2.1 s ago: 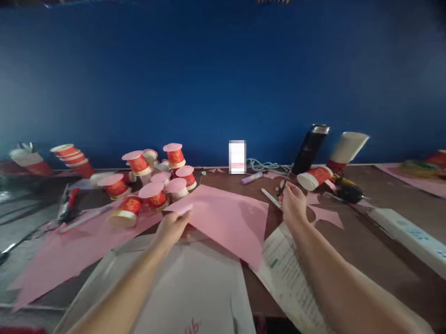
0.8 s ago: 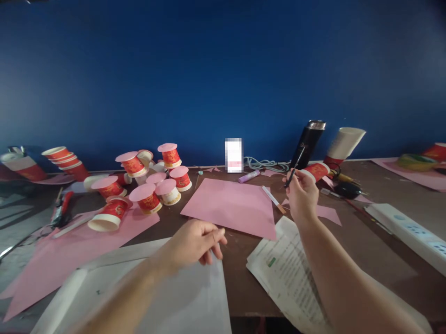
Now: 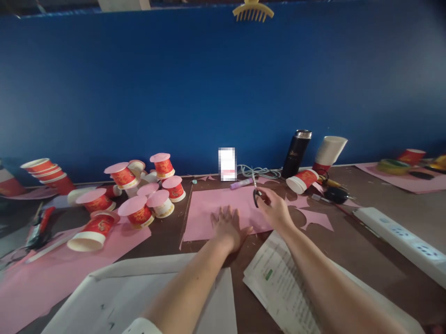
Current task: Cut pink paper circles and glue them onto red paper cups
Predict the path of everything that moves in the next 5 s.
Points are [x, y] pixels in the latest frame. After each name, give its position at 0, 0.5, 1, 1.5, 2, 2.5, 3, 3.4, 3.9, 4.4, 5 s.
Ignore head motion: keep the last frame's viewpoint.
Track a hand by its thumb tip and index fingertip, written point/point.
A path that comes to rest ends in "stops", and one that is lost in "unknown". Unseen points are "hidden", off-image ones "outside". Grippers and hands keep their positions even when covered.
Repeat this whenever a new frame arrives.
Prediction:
black-handled scissors: [257, 192] [251, 202] [248, 204] [247, 210] stops
red paper cup: [302, 181] [302, 181] [302, 181] [301, 180] [301, 180] [286, 171] [288, 168] [281, 170] [277, 180] stops
red paper cup: hidden hidden hidden hidden hidden hidden [306, 179] [300, 173] [296, 173] [290, 165] [226, 187]
left hand: [250, 226]/[236, 210] [233, 225]/[229, 214] [234, 228]/[231, 217] [235, 229]/[231, 218] [235, 228]/[231, 217] [235, 229]/[231, 219] [235, 230]/[232, 221] [235, 231]/[232, 223] stops
right hand: [257, 196]/[255, 189] [252, 207]/[251, 206] [252, 209]/[250, 209] [288, 185]/[290, 186] [296, 181]/[304, 184] [284, 183]/[289, 183] [297, 179]/[299, 187] [293, 181]/[292, 184] [290, 181]/[290, 179] [287, 175]/[286, 177] [229, 195]/[231, 196]

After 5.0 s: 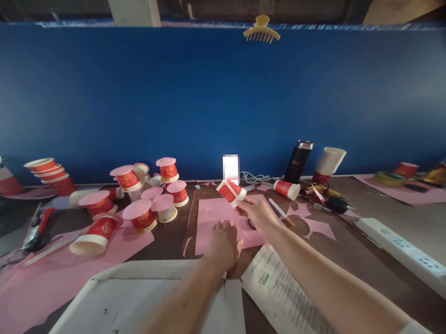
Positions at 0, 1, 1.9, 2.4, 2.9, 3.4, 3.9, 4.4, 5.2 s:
red paper cup: [231, 193] [224, 203] [204, 200] [201, 200] [208, 202] [215, 206] [214, 200] [217, 203] [220, 202]
white marker pen: [279, 211] [279, 211] [275, 207] [267, 193] [247, 209] [235, 222] [237, 221] [238, 222] [248, 207]
small orange pen cap: [290, 222] [290, 222] hidden hidden [249, 228] hidden hidden hidden [246, 228]
left hand: [241, 240]/[238, 231] [231, 209]/[219, 203] [211, 202]/[204, 200] [207, 204]/[194, 197] [214, 206]/[204, 202] [219, 210]/[210, 204] [219, 206]/[208, 197] [222, 210]/[212, 202] [214, 201]/[214, 199]
right hand: [235, 201]/[236, 202] [235, 215]/[230, 217] [281, 213]/[278, 210] [270, 201]/[269, 199] [247, 207]/[243, 210] [242, 225]/[243, 227] [243, 225]/[246, 229] [243, 225]/[246, 229] [248, 203]/[247, 211]

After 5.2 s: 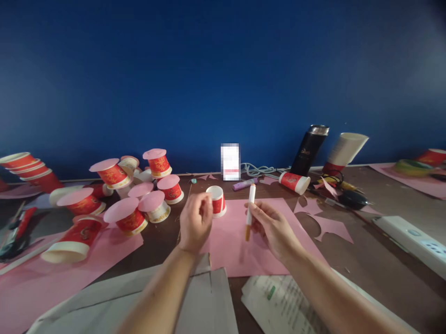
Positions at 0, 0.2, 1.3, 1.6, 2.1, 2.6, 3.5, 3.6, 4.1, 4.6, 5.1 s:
white marker pen: [250, 208] [250, 205] [269, 202] [261, 205] [250, 206] [222, 216] [221, 218] [223, 217] [238, 206] [243, 198] [241, 194]
small orange pen cap: [247, 234] [233, 223] hidden hidden hidden hidden hidden hidden hidden hidden hidden
left hand: [209, 200]/[210, 197] [232, 213]/[232, 218] [198, 203]/[192, 200] [206, 201]/[212, 186] [209, 202]/[216, 195] stops
right hand: [250, 203]/[248, 212] [247, 204]/[245, 211] [254, 200]/[252, 210] [245, 206]/[247, 219] [233, 210]/[231, 209] [214, 216]/[211, 213] [216, 221]/[213, 218] [218, 219]/[216, 218] [231, 212]/[231, 215] [234, 203]/[236, 209] [233, 200]/[235, 206]

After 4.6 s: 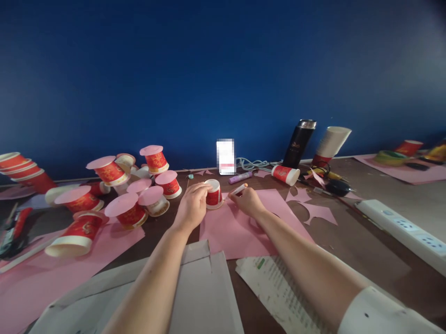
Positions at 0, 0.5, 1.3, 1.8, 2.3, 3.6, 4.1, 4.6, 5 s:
red paper cup: [213, 194] [210, 194] [208, 195] [207, 195] [205, 195] [202, 193] [210, 196] [213, 195] [201, 181]
white marker pen: [238, 190] [236, 187] [231, 179] [225, 177] [214, 174] [197, 169] [247, 193] [245, 206] [250, 204]
left hand: [205, 192]/[213, 188] [204, 192]/[213, 188] [201, 195]/[214, 188] [196, 199]/[213, 187] [198, 199]/[212, 187] [199, 198]/[213, 187] [200, 199]/[212, 189] [208, 194]/[207, 190] [187, 183]/[186, 183]
right hand: [231, 195]/[233, 201] [229, 192]/[231, 198] [222, 186]/[224, 189] [217, 187]/[219, 188] [210, 184]/[212, 186] [194, 178]/[196, 176] [237, 191]/[235, 186] [237, 202]/[230, 197] [240, 199]/[235, 194]

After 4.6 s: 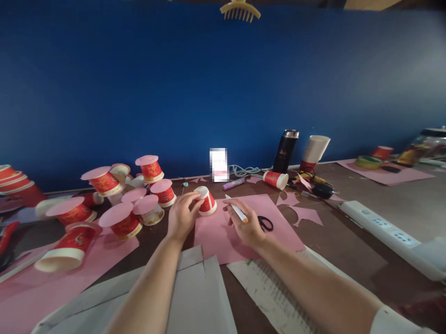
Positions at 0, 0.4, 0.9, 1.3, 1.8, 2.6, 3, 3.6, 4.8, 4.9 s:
red paper cup: [206, 201] [195, 189] [213, 202] [228, 193] [223, 194] [245, 186] [246, 184] [246, 184] [246, 184] [251, 184]
white marker pen: [237, 211] [242, 209] [240, 205] [249, 204] [245, 205] [260, 197] [258, 196] [236, 208] [269, 189] [266, 188]
small orange pen cap: hidden [187, 213] hidden hidden hidden hidden hidden [208, 209] stops
left hand: [202, 201]/[201, 196] [182, 191]/[181, 191] [196, 198]/[197, 200] [192, 210]/[190, 210] [197, 201]/[196, 201] [198, 208]/[199, 206] [200, 207]/[201, 205] [211, 213]/[214, 209] [208, 214]/[211, 212] [207, 215]/[210, 213]
right hand: [229, 207]/[223, 203] [232, 204]/[228, 200] [227, 203]/[231, 197] [233, 201]/[239, 198] [232, 202]/[236, 196] [248, 195]/[254, 190] [248, 193]/[255, 186] [233, 202]/[229, 210] [260, 183]/[264, 176] [257, 186]/[263, 181]

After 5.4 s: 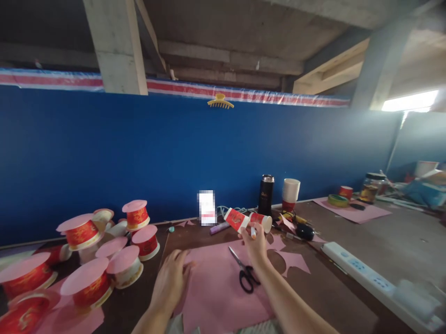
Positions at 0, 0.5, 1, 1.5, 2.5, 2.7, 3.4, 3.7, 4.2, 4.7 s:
red paper cup: [237, 220] [206, 231] [218, 223] [219, 226] [208, 228] [213, 227] [209, 239] stops
white marker pen: [253, 232] [232, 250] [236, 246] [237, 246] [237, 246] [235, 244] [235, 245] [231, 249] [231, 254] [231, 250]
left hand: [191, 260]/[192, 253] [212, 254]/[215, 257] [215, 244]/[212, 245] [210, 251]/[210, 249] [211, 249]/[210, 248] [220, 250]/[220, 247] [206, 245]/[209, 242] [206, 250]/[206, 241] [209, 254]/[207, 249] [212, 251]/[210, 246]
right hand: [242, 226]/[248, 224] [219, 246]/[226, 242] [225, 242]/[230, 239] [226, 245]/[230, 240] [224, 244]/[231, 235] [224, 242]/[230, 234] [226, 242]/[229, 235] [226, 250]/[222, 236] [223, 253]/[218, 243] [224, 250]/[219, 242]

